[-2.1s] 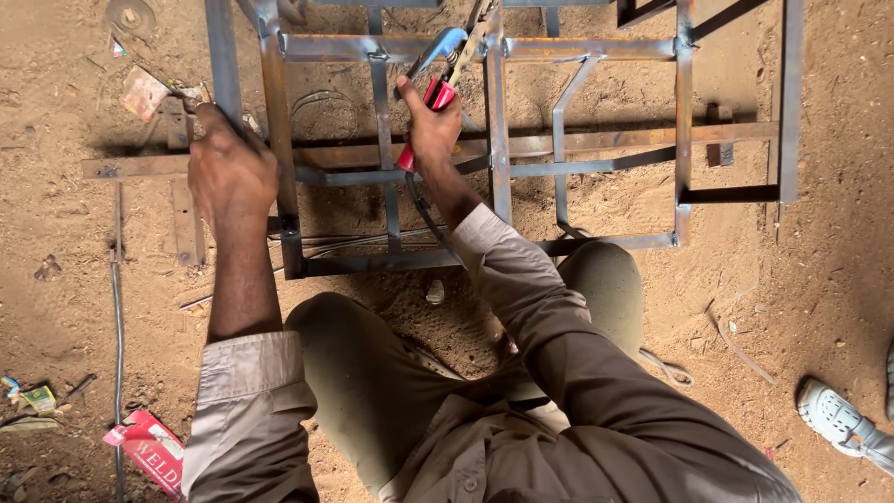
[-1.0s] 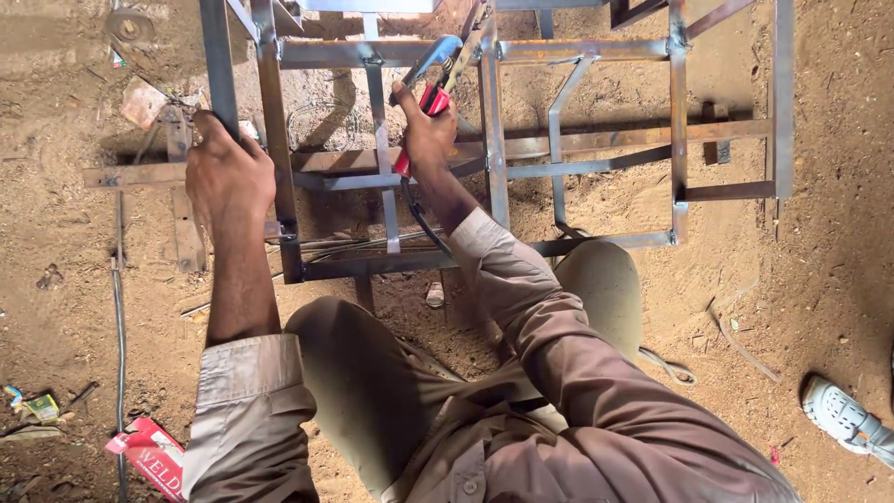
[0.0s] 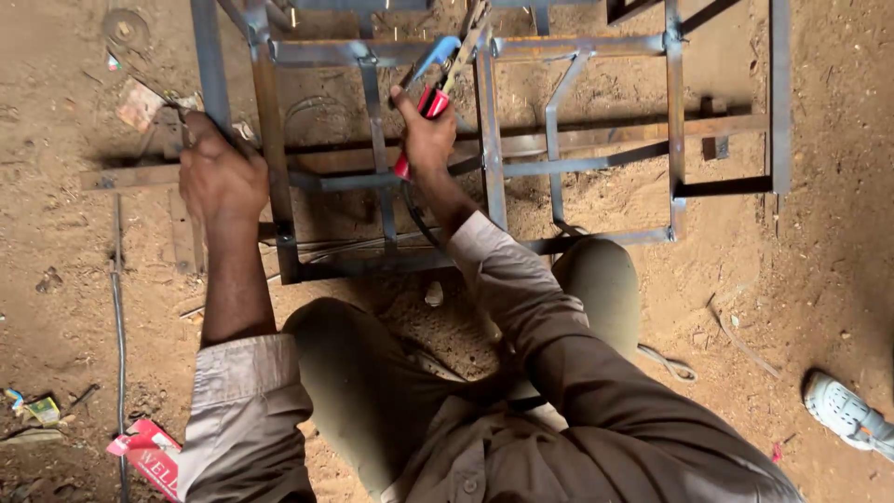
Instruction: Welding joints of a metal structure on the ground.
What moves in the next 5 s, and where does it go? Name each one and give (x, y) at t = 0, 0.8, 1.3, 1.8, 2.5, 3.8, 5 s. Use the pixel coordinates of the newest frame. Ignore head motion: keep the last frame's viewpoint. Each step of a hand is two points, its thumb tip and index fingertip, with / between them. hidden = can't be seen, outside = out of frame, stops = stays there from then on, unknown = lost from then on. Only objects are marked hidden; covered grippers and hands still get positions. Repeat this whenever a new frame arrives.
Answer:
red and blue welding electrode holder with rod and cable: (436, 89) (433, 91) (434, 93) (436, 95) (435, 98) (636, 92) (627, 190)
left hand: (239, 144)/(203, 123) (235, 137)/(200, 127) (235, 140)/(212, 131) (238, 135)/(195, 125) (234, 142)/(209, 129) (234, 145)/(197, 119) (215, 149)/(178, 124)
right hand: (396, 90)/(424, 102) (395, 91)/(417, 109) (393, 100)/(427, 110) (395, 99)/(408, 113) (394, 102)/(427, 114) (600, 101)/(631, 86) (598, 214)/(626, 206)

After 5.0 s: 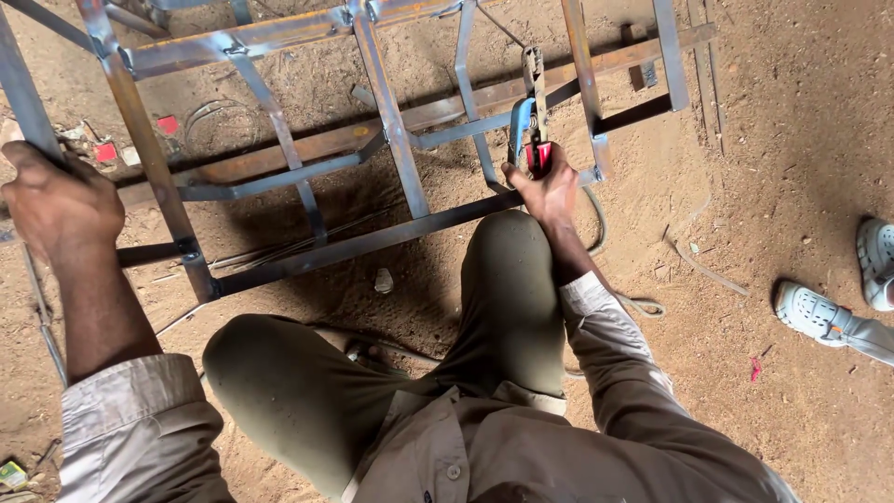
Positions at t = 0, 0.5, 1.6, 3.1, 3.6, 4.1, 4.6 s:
left hand: (73, 178)/(19, 159) (62, 171)/(30, 164) (64, 171)/(40, 165) (71, 167)/(38, 164) (71, 168)/(41, 167) (71, 166)/(45, 166) (72, 166)/(36, 164)
right hand: (508, 168)/(538, 154) (524, 157)/(532, 156) (503, 166)/(535, 155) (499, 167)/(529, 154) (506, 166)/(537, 155) (502, 168)/(533, 156) (499, 168)/(535, 157)

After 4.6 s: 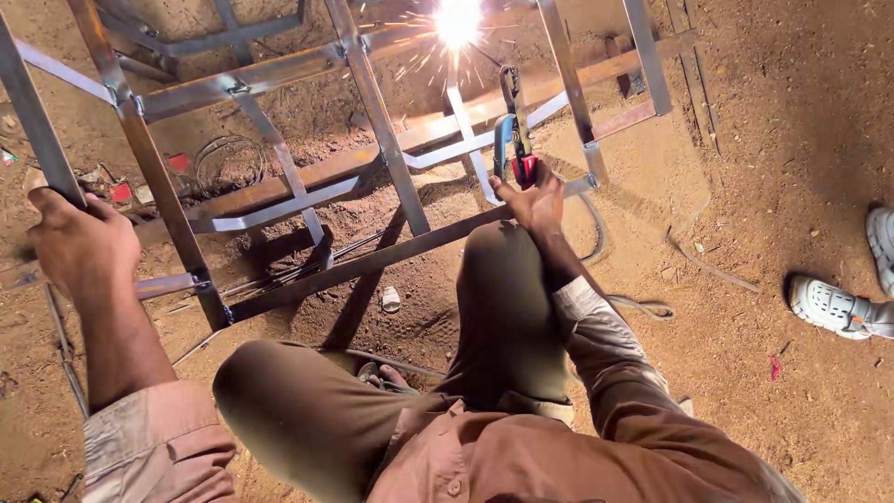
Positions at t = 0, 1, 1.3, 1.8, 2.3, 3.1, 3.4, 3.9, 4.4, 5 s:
red and blue welding electrode holder with rod and cable: (518, 151) (515, 148) (514, 150) (554, 98) (389, 178) (408, 238) (398, 349) (347, 288) (349, 276) (342, 275)
left hand: (89, 206)/(56, 206) (91, 205)/(62, 211) (92, 205)/(63, 208) (123, 226)/(49, 208) (130, 225)/(113, 228) (150, 198)/(115, 189) (146, 168)/(124, 161) (116, 170)/(74, 153) (103, 183)/(73, 163) (103, 176)/(63, 162)
right hand: (495, 181)/(529, 168) (489, 179)/(527, 165) (490, 179)/(520, 169) (526, 123)/(541, 103) (366, 215)/(380, 203) (365, 274)/(403, 251) (353, 367)/(389, 346) (304, 312)/(343, 303) (301, 302)/(345, 289) (294, 299)/(334, 291)

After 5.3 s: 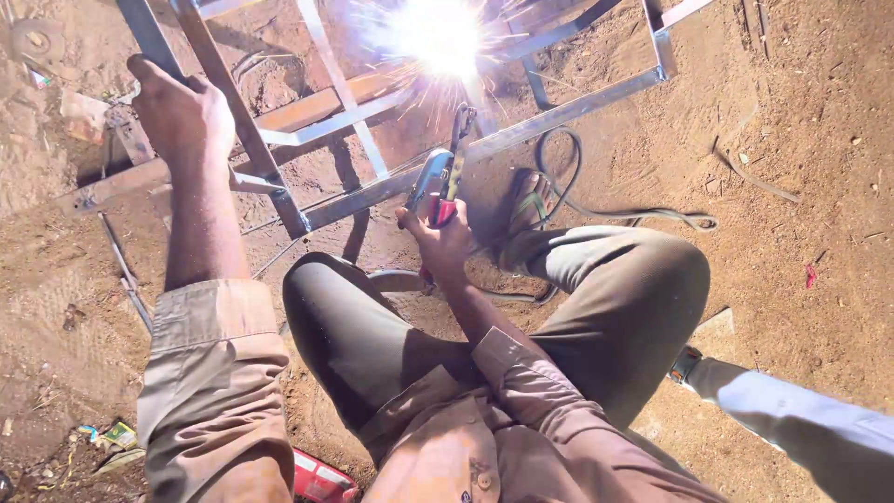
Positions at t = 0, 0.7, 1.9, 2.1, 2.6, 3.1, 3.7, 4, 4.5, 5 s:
red and blue welding electrode holder with rod and cable: (443, 186) (443, 186) (443, 188) (443, 187) (443, 187) (443, 187) (443, 189) (441, 188) (446, 191) (475, 183)
left hand: (190, 81)/(151, 67) (187, 75)/(152, 69) (194, 93)/(126, 60) (190, 82)/(141, 60) (185, 76)/(155, 66) (186, 76)/(150, 60) (191, 87)/(137, 52) (188, 77)/(145, 63) (191, 76)/(146, 59) (173, 170)/(135, 167)
right hand: (400, 212)/(435, 204) (399, 214)/(436, 206) (401, 214)/(439, 203) (401, 215)/(439, 204) (399, 215)/(434, 209) (401, 214)/(428, 216) (399, 215)/(440, 204) (398, 216)/(434, 209) (403, 215)/(438, 207) (434, 203)/(462, 194)

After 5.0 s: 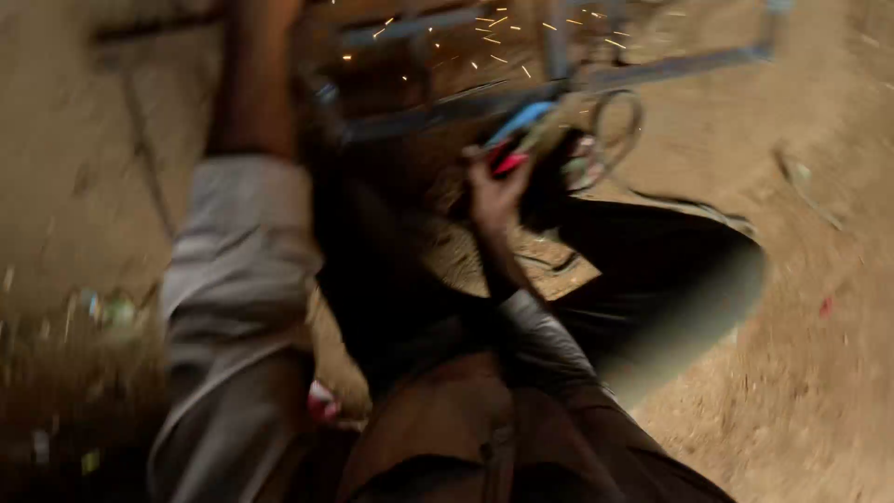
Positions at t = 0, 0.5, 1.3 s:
red and blue welding electrode holder with rod and cable: (520, 140) (515, 124) (541, 167)
left hand: (199, 50)/(158, 36) (213, 122)/(158, 113) outside
right hand: (471, 151)/(503, 148) (482, 138)/(500, 133) (492, 190)/(520, 181)

